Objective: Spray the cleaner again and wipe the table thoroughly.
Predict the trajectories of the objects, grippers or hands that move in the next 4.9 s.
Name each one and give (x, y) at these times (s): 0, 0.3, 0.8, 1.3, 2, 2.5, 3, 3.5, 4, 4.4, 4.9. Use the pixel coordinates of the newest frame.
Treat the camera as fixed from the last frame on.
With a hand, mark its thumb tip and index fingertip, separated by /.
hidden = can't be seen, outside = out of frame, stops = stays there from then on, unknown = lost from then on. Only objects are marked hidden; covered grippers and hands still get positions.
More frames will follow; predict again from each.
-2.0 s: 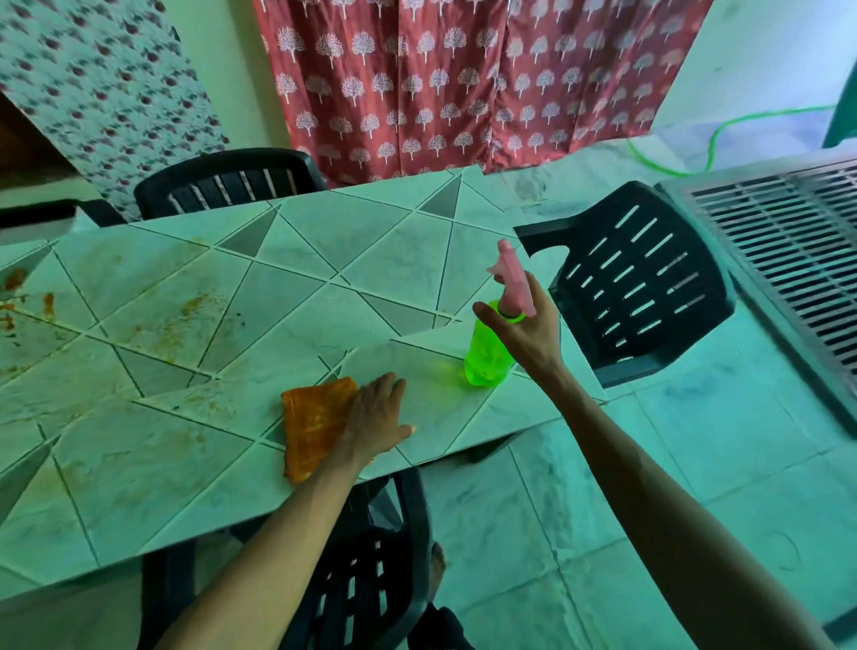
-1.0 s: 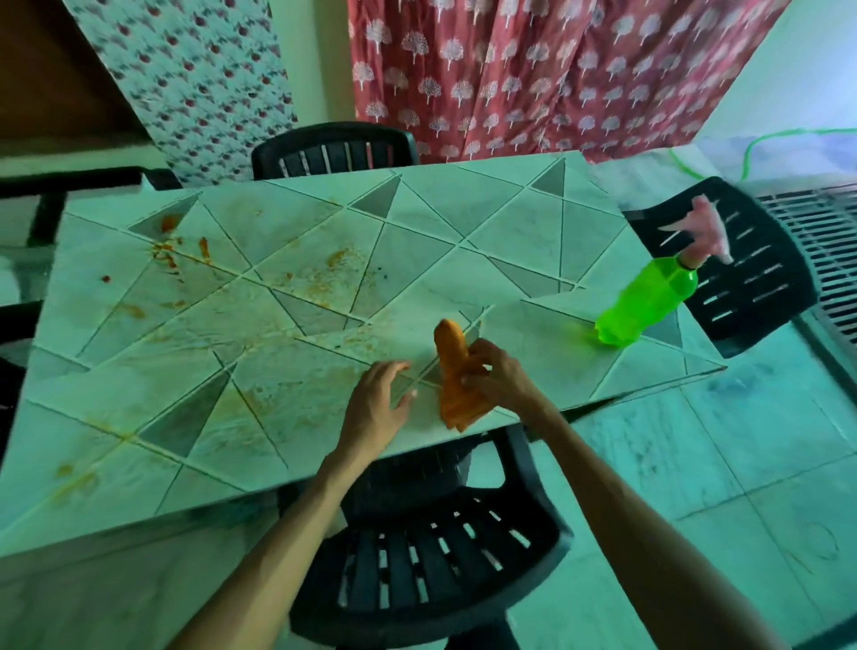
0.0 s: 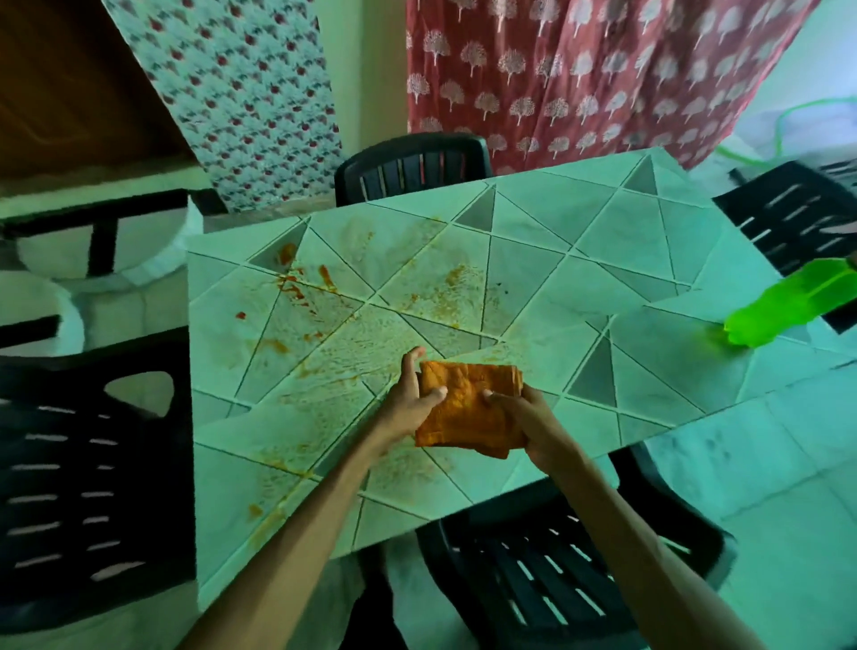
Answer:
orange cleaning cloth: (469, 406) (439, 387) (442, 301) (456, 220) (457, 196) (474, 198) (484, 199) (483, 217) (493, 242) (482, 284) (472, 291)
left hand: (444, 386)/(429, 351) (414, 368)/(401, 348) (413, 293)/(412, 263) (436, 210)/(438, 190) (408, 253)/(395, 207) stops
right hand: (483, 394)/(485, 384) (454, 383)/(467, 369) (454, 303)/(485, 279) (470, 227)/(480, 209) (427, 197)/(441, 176) (445, 195)/(461, 177) (454, 193)/(474, 177) (453, 216)/(472, 196) (464, 242)/(482, 221) (457, 301)/(465, 272) (446, 307)/(454, 278)

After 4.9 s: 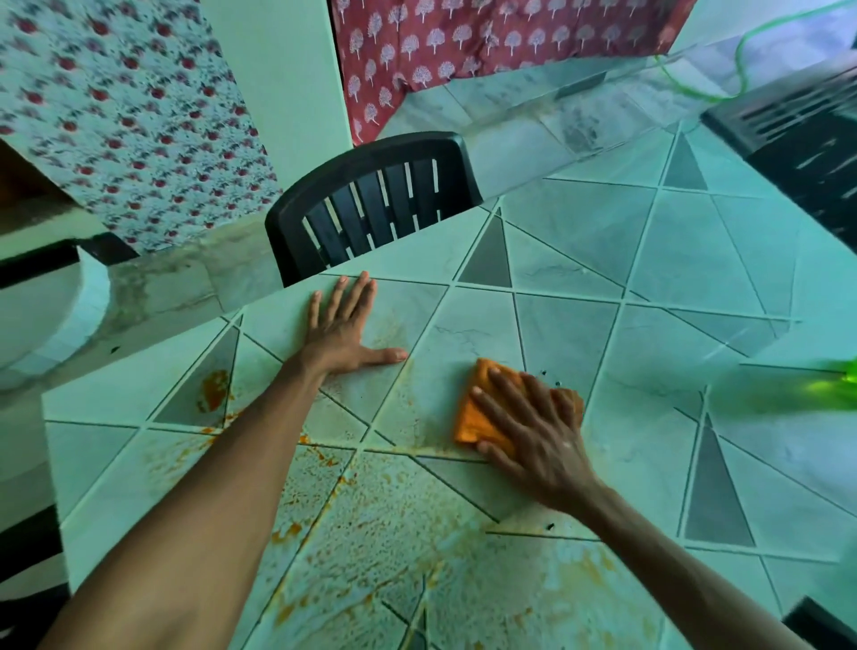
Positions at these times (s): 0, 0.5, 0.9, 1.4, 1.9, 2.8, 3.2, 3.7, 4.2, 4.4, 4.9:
orange cleaning cloth: (517, 407) (502, 418) (427, 317) (386, 269) (378, 267) (383, 295) (318, 363) (283, 396) (208, 395) (264, 358) (300, 421)
left hand: (406, 356)/(372, 278) (406, 356)/(371, 278) (387, 366)/(365, 281) (331, 390)/(307, 298) (330, 388)/(306, 296) (228, 397)/(190, 353) (209, 414)/(172, 368) (175, 434)/(141, 393) (133, 469)/(91, 434) (133, 476)/(92, 440) (122, 472)/(86, 438)
right hand: (484, 443)/(483, 389) (467, 459)/(466, 402) (392, 341)/(401, 296) (349, 287)/(359, 246) (341, 287)/(352, 245) (345, 313)/(359, 270) (290, 405)/(285, 353) (260, 449)/(243, 395) (177, 444)/(165, 390) (235, 393)/(235, 343) (277, 469)/(269, 411)

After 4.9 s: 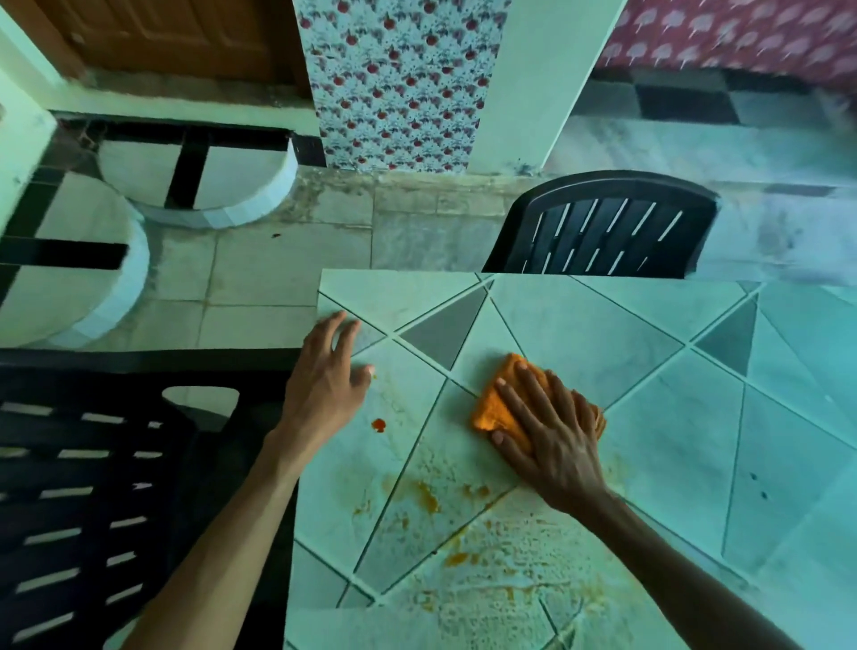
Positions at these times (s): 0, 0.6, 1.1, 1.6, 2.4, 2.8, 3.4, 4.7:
orange cleaning cloth: (537, 405) (540, 398) (448, 379) (392, 367) (409, 309) (415, 353) (495, 378) (602, 441)
left hand: (367, 366)/(352, 324) (368, 374)/(354, 333) (356, 418)/(327, 365) (344, 435)/(308, 385) (293, 456)/(290, 413) (288, 468)/(285, 432) (362, 443)/(363, 402) (503, 508)/(501, 424)
right hand: (500, 434)/(508, 380) (499, 424)/(513, 370) (415, 419)/(413, 360) (362, 410)/(351, 351) (365, 325)/(378, 284) (382, 382)/(379, 332) (452, 392)/(467, 346) (559, 454)/(581, 409)

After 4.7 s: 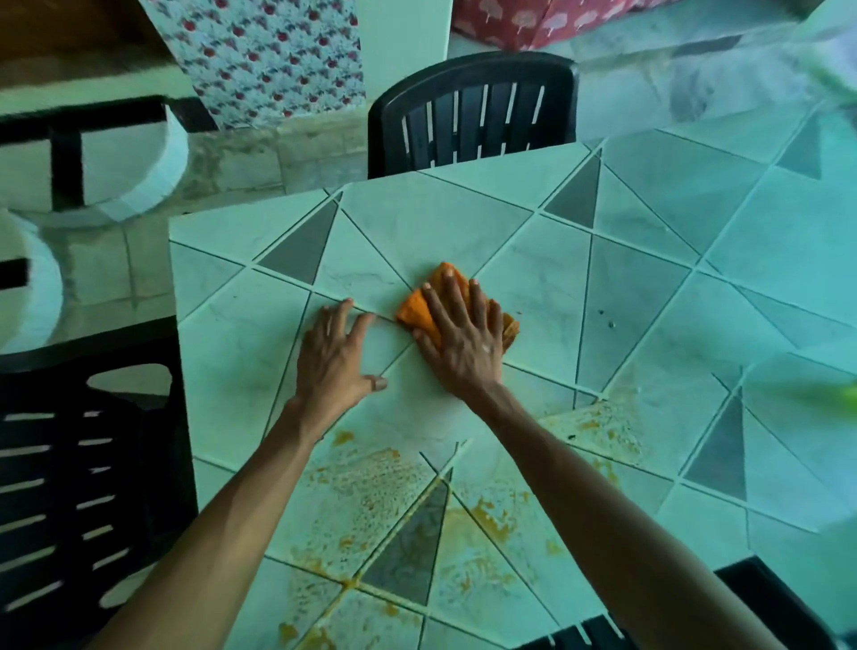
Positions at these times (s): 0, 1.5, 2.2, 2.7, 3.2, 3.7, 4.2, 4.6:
orange cleaning cloth: (457, 311) (562, 310) (608, 402) (550, 505) (529, 513) (534, 504) (680, 543) (646, 511)
left hand: (383, 388)/(367, 319) (448, 392)/(464, 338) (447, 384)/(463, 339) (454, 413)/(468, 371) (445, 422)/(462, 390) (445, 418)/(461, 390) (517, 458)/(464, 391) (517, 458)/(464, 390)
right hand: (421, 331)/(436, 288) (524, 326)/(538, 287) (576, 420)/(590, 378) (512, 531)/(521, 479) (486, 533)/(503, 482) (493, 523)/(513, 472) (634, 536)/(670, 501) (602, 513)/(630, 472)

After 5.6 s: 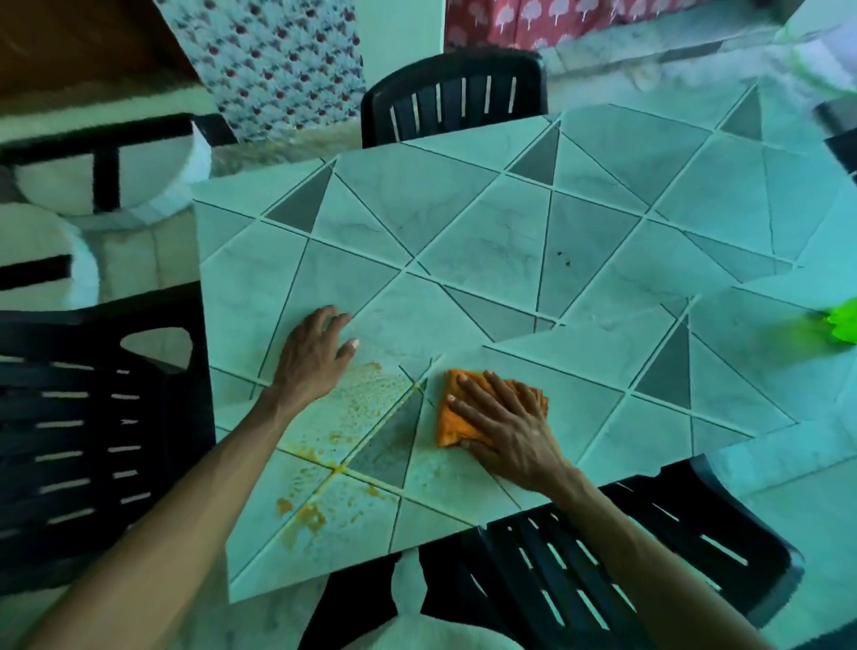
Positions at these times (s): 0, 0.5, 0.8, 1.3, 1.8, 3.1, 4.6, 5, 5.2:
orange cleaning cloth: (490, 409) (407, 391) (375, 313) (356, 296) (350, 282) (313, 252) (245, 358) (347, 357) (325, 348)
left hand: (351, 342)/(342, 320) (300, 339)/(296, 323) (281, 338)/(286, 323) (255, 338)/(257, 315) (224, 333)/(228, 308) (210, 345)/(212, 317) (163, 371)/(189, 365) (234, 395)/(234, 372) (232, 402)/(235, 374)
right hand: (462, 442)/(455, 395) (381, 427)/(376, 378) (340, 329)/(356, 291) (322, 309)/(339, 273) (318, 299)/(331, 266) (284, 271)/(288, 234) (217, 394)/(212, 352) (322, 389)/(319, 350) (291, 374)/(297, 334)

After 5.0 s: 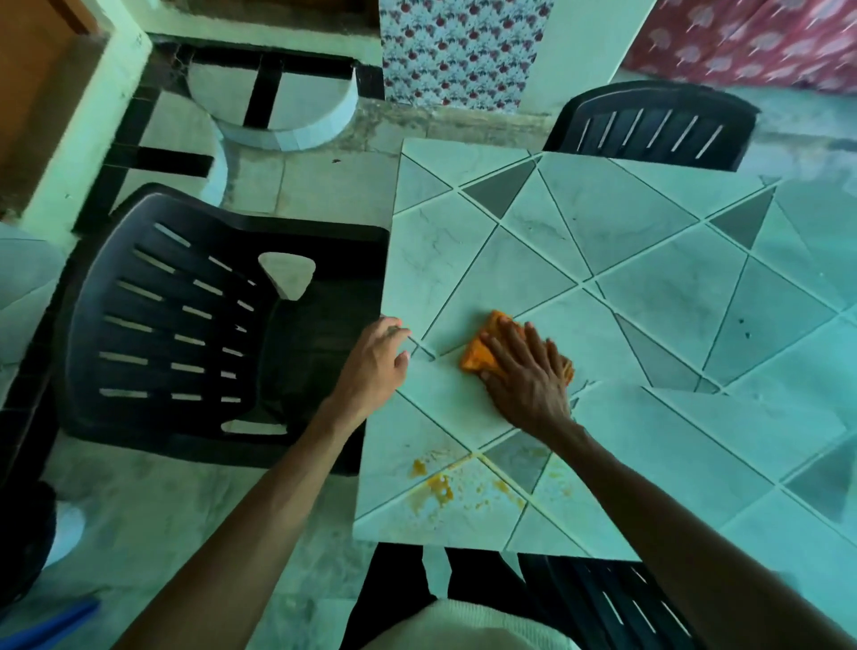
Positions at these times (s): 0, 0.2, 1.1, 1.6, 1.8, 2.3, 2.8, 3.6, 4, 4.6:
orange cleaning cloth: (516, 352) (495, 337) (563, 442) (607, 378) (650, 453) (673, 490) (528, 505) (517, 427) (462, 461) (421, 482)
left hand: (403, 351)/(406, 329) (401, 356)/(408, 332) (453, 365)/(448, 338) (482, 388)/(474, 350) (486, 393)/(474, 351) (490, 403)/(472, 352) (478, 403)/(472, 349) (402, 373)/(425, 354) (387, 372)/(401, 350) (355, 384)/(364, 379)
right hand: (483, 374)/(487, 336) (457, 350)/(470, 314) (525, 452)/(548, 411) (574, 390)/(586, 354) (610, 459)/(629, 421) (632, 487)/(656, 454) (485, 515)/(511, 471) (479, 438)/(497, 398) (430, 493)/(428, 443) (399, 515)/(383, 468)

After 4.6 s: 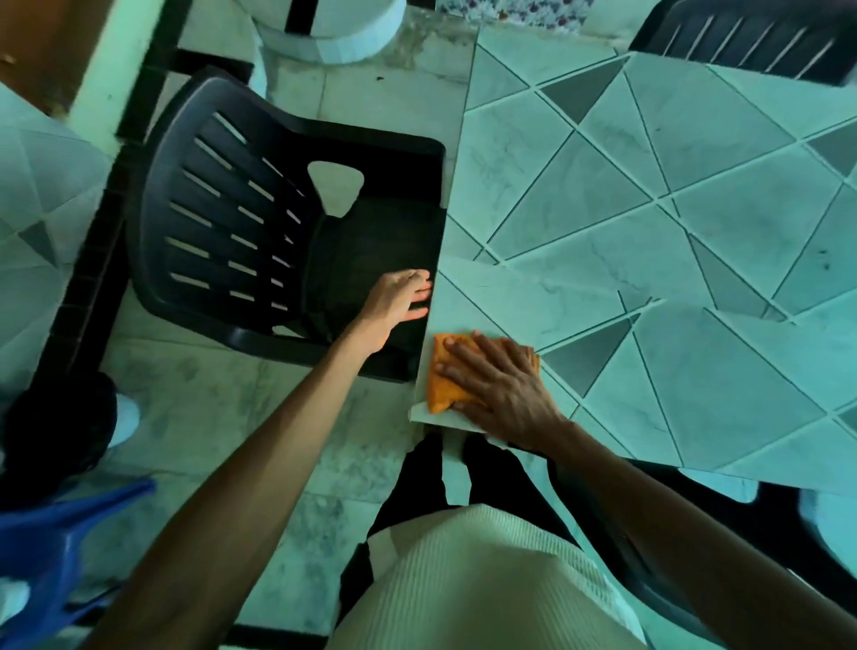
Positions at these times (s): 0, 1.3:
orange cleaning cloth: (481, 374) (585, 350)
left hand: (422, 277)/(428, 277) (484, 346)/(489, 306)
right hand: (458, 402)/(445, 359) (553, 369)/(564, 332)

